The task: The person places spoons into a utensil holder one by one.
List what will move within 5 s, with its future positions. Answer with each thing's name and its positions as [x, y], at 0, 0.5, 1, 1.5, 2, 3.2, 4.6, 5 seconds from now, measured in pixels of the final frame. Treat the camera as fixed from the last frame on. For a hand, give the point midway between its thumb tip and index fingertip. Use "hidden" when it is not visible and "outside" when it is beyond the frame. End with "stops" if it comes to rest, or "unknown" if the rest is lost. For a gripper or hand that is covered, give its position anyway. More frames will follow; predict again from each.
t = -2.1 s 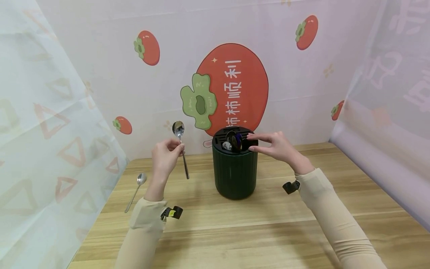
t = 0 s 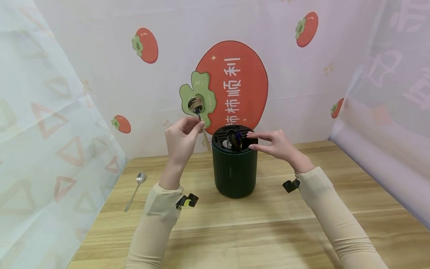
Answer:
large metal spoon: [202, 124] [204, 120] [210, 117] [213, 115] [215, 121] [220, 129] hidden hidden
left hand: [203, 122] [205, 118] [211, 115] [215, 115] [216, 120] [215, 130] [174, 155] [165, 162]

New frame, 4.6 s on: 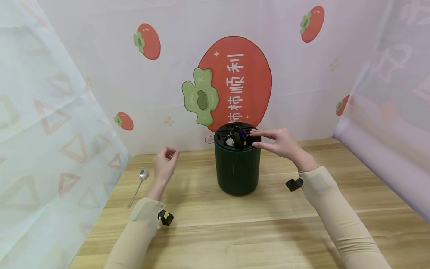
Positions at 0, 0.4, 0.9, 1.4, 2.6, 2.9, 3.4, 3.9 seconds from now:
left hand: [176, 152] [168, 159] [156, 167] [146, 172] [134, 188] stops

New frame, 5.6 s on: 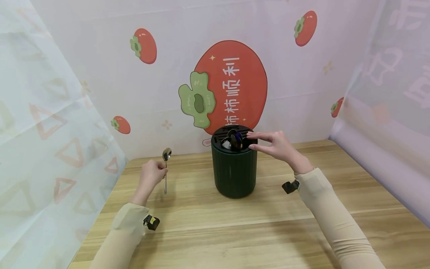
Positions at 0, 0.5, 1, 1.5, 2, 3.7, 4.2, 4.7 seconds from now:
small metal spoon: [166, 170] [173, 168] [180, 161] [187, 154] [191, 150] [202, 132] [204, 128] [207, 122]
left hand: [165, 171] [172, 168] [180, 162] [188, 156] [191, 151] [203, 133] [206, 128] [208, 122]

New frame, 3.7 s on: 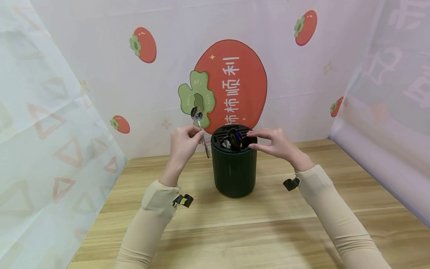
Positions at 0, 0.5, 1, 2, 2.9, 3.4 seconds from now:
small metal spoon: [202, 132] [204, 128] [207, 121] [214, 126] [215, 129] hidden
left hand: [203, 133] [206, 128] [208, 122] [216, 128] [218, 133] [216, 134]

